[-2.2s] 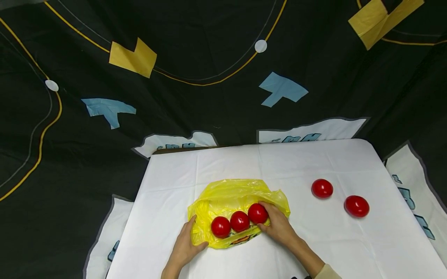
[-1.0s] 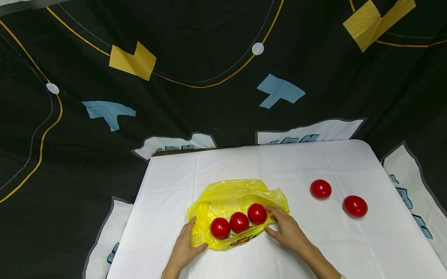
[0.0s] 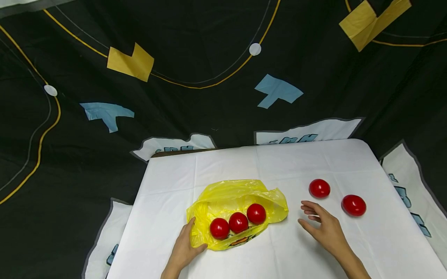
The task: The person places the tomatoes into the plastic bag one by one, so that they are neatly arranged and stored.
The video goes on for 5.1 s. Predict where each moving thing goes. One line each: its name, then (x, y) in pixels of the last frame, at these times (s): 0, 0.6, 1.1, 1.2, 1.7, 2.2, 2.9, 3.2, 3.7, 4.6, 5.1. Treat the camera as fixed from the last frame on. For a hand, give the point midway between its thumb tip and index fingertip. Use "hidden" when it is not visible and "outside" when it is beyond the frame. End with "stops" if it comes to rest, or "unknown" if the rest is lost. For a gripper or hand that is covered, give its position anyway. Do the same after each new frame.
red tomato: (353, 205) (353, 205) (353, 205) (353, 205) (353, 205) (353, 205) (352, 205) (352, 205) (350, 206) (337, 201) (319, 196)
right hand: (293, 210) (326, 204) (339, 202) (342, 202) (351, 202) (351, 202) (347, 201) (346, 201) (345, 203) (331, 198) (312, 194)

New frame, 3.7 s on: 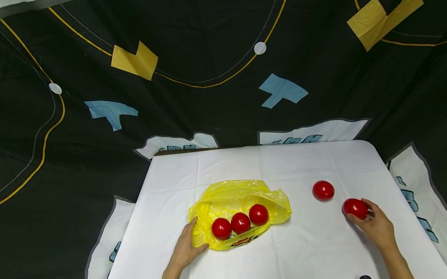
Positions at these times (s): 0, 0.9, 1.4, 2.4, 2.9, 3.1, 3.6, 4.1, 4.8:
red tomato: (355, 209) (342, 204) (323, 198) (285, 202) (265, 208) (259, 211) (247, 207) (239, 205) (228, 206)
right hand: (349, 205) (335, 200) (316, 196) (279, 200) (257, 207) (251, 208) (240, 206) (231, 203) (220, 204)

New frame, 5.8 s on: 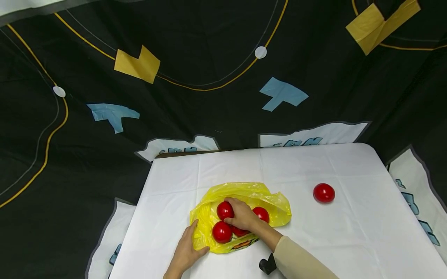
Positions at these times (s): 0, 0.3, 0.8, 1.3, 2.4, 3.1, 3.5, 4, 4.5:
right hand: (219, 208) (220, 208) (220, 209) (221, 209) (239, 209) (276, 201) (292, 199) (307, 197) (321, 192)

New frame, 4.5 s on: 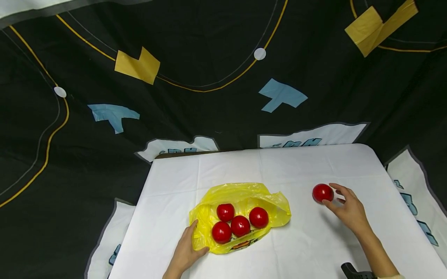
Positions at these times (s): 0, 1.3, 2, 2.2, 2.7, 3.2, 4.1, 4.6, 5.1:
red tomato: (323, 194) (323, 193) (322, 194) (323, 196) (321, 197) (316, 197) (291, 199) (277, 199) (257, 205)
right hand: (320, 192) (318, 192) (318, 194) (318, 195) (316, 196) (311, 196) (285, 199) (270, 198) (252, 204)

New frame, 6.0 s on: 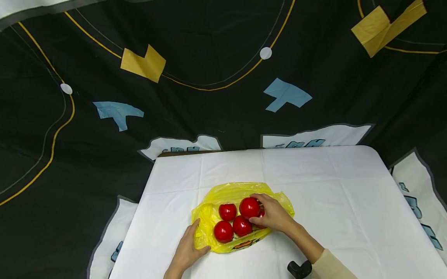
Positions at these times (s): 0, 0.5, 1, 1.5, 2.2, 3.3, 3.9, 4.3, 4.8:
right hand: (244, 207) (242, 205) (240, 204) (240, 203) (241, 206) (241, 205) (242, 206) (242, 203) (253, 208)

